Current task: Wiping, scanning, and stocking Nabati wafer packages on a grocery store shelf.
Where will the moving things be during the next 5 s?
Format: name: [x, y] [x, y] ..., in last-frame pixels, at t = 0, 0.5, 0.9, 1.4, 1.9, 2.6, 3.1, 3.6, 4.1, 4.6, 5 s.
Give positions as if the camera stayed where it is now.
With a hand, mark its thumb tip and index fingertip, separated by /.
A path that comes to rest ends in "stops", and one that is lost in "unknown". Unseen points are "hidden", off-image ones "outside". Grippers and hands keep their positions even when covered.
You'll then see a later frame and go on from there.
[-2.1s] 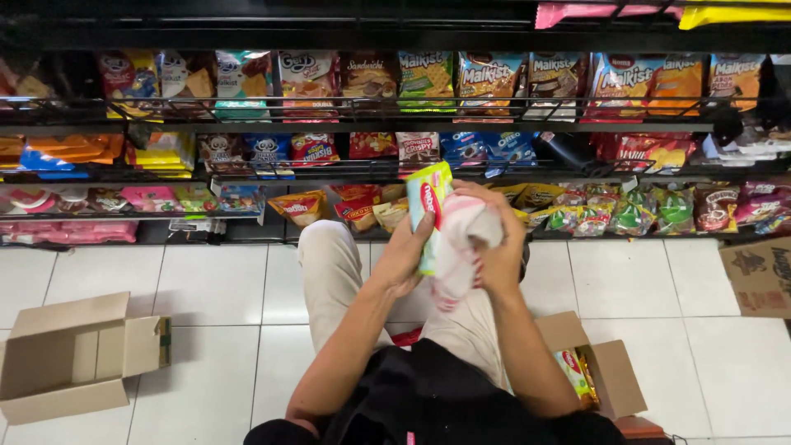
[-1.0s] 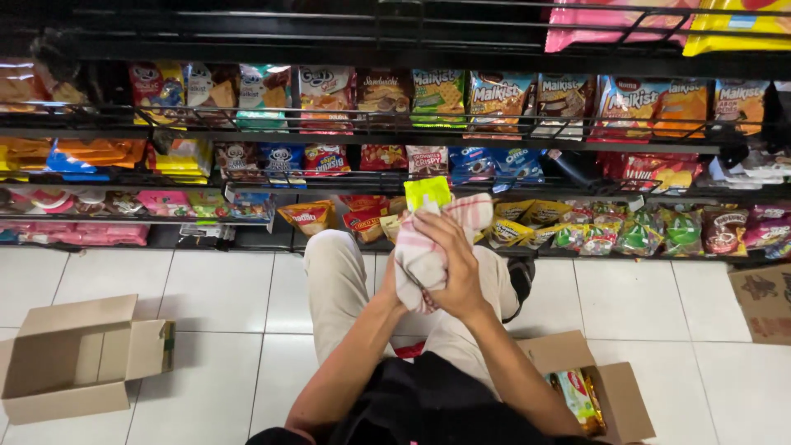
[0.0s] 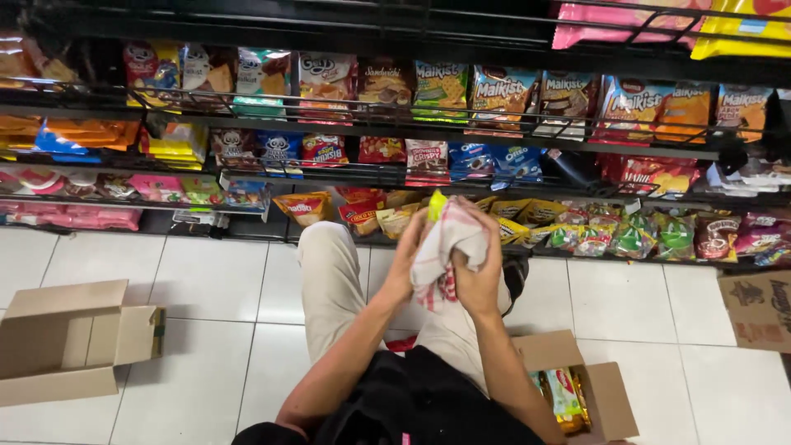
lime green Nabati wafer pack: [436, 210] [435, 210] [446, 208] [440, 242] [405, 242] [424, 245] [425, 224] [420, 216] [402, 210] stops
white and red checked cloth: [447, 248] [465, 263] [473, 256] [480, 268] [481, 340] [480, 354] stops
black handheld barcode scanner: [571, 167] [571, 167] [571, 167] [571, 167] [571, 167] [586, 174] [506, 285] [449, 287] [481, 268] [471, 268] [468, 267]
left hand: [442, 242]/[429, 215] [413, 233]/[443, 228] [443, 251]/[449, 230] [432, 227]/[442, 222] [387, 221]/[424, 215] [397, 213]/[446, 221] [410, 193]/[446, 208] [407, 186]/[447, 202] [395, 214]/[397, 190] [392, 214]/[389, 185] [393, 216]/[403, 193]
right hand: [456, 247]/[468, 211] [444, 264]/[445, 237] [448, 258]/[450, 233] [479, 260]/[479, 238] [460, 370]/[446, 328] [564, 186]/[588, 167] [492, 317]/[499, 310] [449, 316]/[457, 292] [460, 290]/[460, 279] [452, 289]/[452, 278] [450, 292]/[450, 281]

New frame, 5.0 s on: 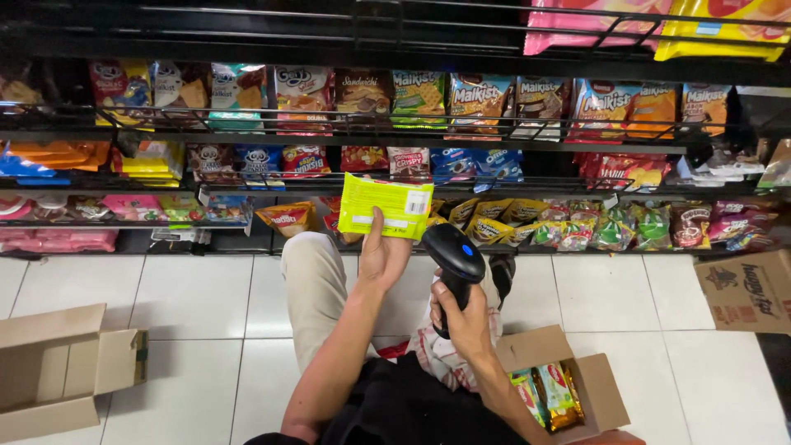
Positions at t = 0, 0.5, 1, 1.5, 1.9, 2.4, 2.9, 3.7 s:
lime green Nabati wafer pack: [386, 206] [396, 214] [385, 220] [406, 224] [428, 202] [486, 123] outside outside
black handheld barcode scanner: [454, 262] [510, 213] [549, 155] [556, 149] stops
left hand: [377, 212]/[386, 188] [382, 212]/[393, 197] [387, 214]/[430, 209] [399, 209]/[438, 220] [431, 186]/[445, 177] [451, 140]/[444, 108] outside outside
right hand: [437, 286]/[437, 276] [496, 241]/[514, 226] [534, 172]/[561, 148] [469, 215]/[481, 196] [436, 257]/[449, 202] [512, 175]/[513, 125] [534, 200]/[580, 148] [507, 241]/[514, 221]

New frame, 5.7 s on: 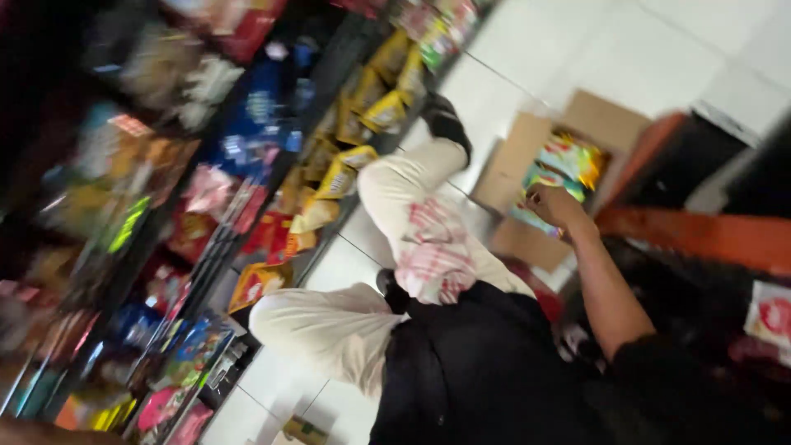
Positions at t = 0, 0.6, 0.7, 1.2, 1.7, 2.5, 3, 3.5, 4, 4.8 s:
lime green Nabati wafer pack: [516, 186] [516, 186] [516, 186] [540, 175] [413, 247] [329, 275] [356, 277] [321, 282] [319, 286] [282, 295]
white and red checked cloth: [434, 253] [434, 253] [434, 253] [434, 253] [434, 253] [335, 232] [280, 266] [290, 244] [273, 247] [294, 264]
left hand: [64, 403]/[31, 390] [339, 261]/[318, 239] [346, 259]/[328, 238] [363, 260]/[350, 241] [355, 246]/[393, 227] [288, 312]/[303, 269] [306, 296]/[296, 267] [288, 319]/[263, 284] [266, 335]/[239, 290] [236, 345]/[236, 301]
right hand: [526, 204]/[530, 199] [534, 191]/[550, 171] [530, 196]/[545, 170] [549, 177]/[558, 169] [420, 231]/[406, 220] [352, 276]/[303, 249] [294, 313]/[252, 310] [287, 288]/[254, 278] [279, 298]/[240, 284] [341, 332]/[298, 345]

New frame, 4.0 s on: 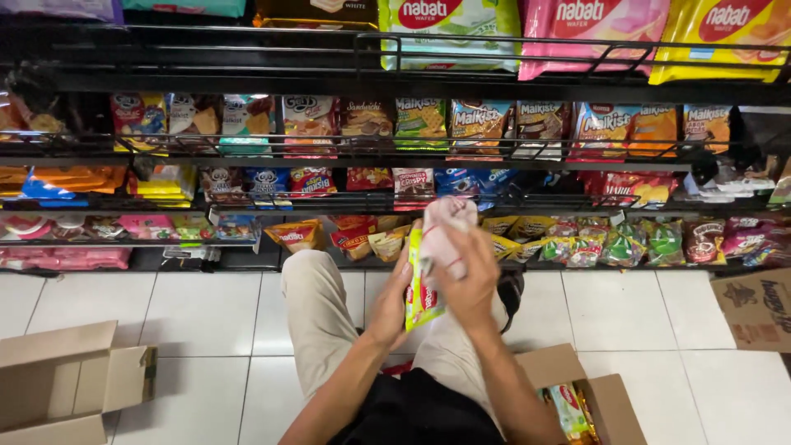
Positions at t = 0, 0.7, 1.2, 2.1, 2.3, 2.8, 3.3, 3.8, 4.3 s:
lime green Nabati wafer pack: [423, 282] [386, 255] [386, 245] [389, 278] [407, 272] [416, 278] [424, 284] [402, 276] [391, 263]
white and red checked cloth: [447, 235] [419, 254] [407, 265] [402, 242] [422, 224] [448, 224] [433, 231] [422, 239] [400, 246]
left hand: [408, 261]/[419, 225] [363, 239]/[397, 225] [362, 245]/[398, 241] [375, 257]/[399, 247] [403, 265]/[397, 237] [410, 274]/[420, 262] [420, 281]/[426, 259] [383, 262]/[416, 267] [379, 264]/[403, 267]
right hand: [434, 257]/[446, 226] [403, 319]/[393, 289] [403, 329]/[384, 296] [388, 276]/[383, 247] [412, 250]/[414, 219] [450, 247]/[453, 218] [430, 260]/[438, 227] [412, 271]/[417, 238] [383, 290]/[396, 256]

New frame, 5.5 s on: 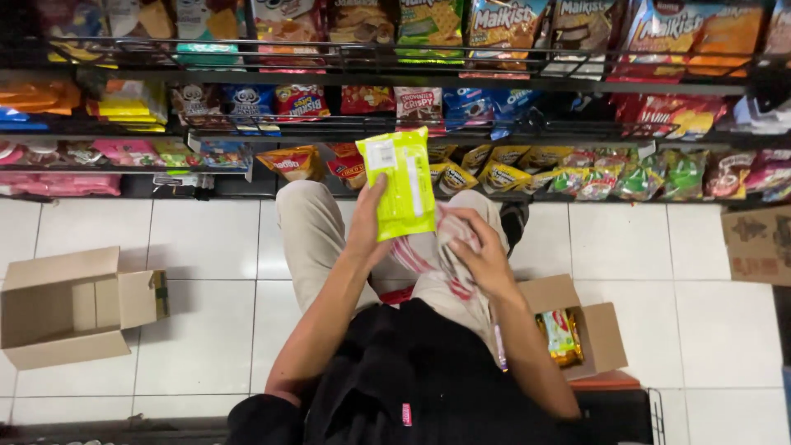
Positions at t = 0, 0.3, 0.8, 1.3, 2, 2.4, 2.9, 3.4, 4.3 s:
lime green Nabati wafer pack: [398, 184] [400, 187] [396, 197] [384, 192] [383, 209] stops
white and red checked cloth: [445, 250] [469, 270] [454, 302] stops
black handheld barcode scanner: [571, 109] [571, 109] [571, 109] [569, 144] [450, 255] [450, 251] [450, 255] [446, 257] [443, 258]
left hand: [381, 177]/[398, 167] [363, 174]/[407, 159] [366, 180]/[411, 167] [353, 176]/[398, 162] [380, 185]/[399, 189] stops
right hand: [449, 241]/[450, 214] [450, 295]/[450, 268] [566, 117]/[532, 137] [544, 196]/[532, 200] [451, 284]/[451, 263] [447, 278]/[452, 261] [445, 281]/[451, 263] [443, 284]/[448, 265] [437, 285]/[445, 265]

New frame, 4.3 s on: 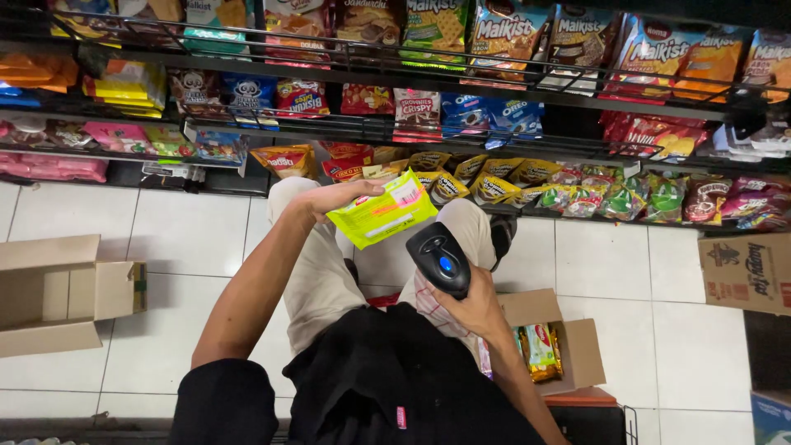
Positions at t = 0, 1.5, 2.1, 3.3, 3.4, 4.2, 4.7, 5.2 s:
lime green Nabati wafer pack: [382, 210] [401, 141] [473, 87] hidden hidden hidden outside outside
black handheld barcode scanner: [439, 258] [583, 110] [784, 175] stops
left hand: [381, 190]/[397, 197] [386, 120]/[414, 122] [447, 82]/[420, 41] unknown
right hand: [431, 286]/[439, 268] [560, 123]/[598, 98] [488, 171]/[508, 93] unknown

